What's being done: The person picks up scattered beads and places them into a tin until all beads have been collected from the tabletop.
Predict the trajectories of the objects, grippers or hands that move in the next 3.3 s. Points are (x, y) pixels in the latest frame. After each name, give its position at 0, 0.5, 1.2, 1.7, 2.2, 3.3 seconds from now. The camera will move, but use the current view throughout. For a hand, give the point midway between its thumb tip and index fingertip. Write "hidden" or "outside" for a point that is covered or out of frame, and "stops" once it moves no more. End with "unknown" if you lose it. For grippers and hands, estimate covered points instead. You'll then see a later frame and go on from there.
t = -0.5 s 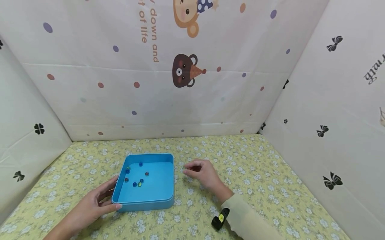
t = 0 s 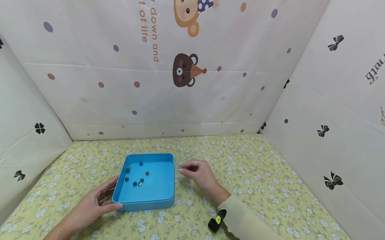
small clear glass bead: (180, 169) (173, 167) (162, 165) (152, 165) (146, 167) hidden
right hand: (180, 170) (173, 169) (161, 167) (151, 167) (145, 170) (145, 181)

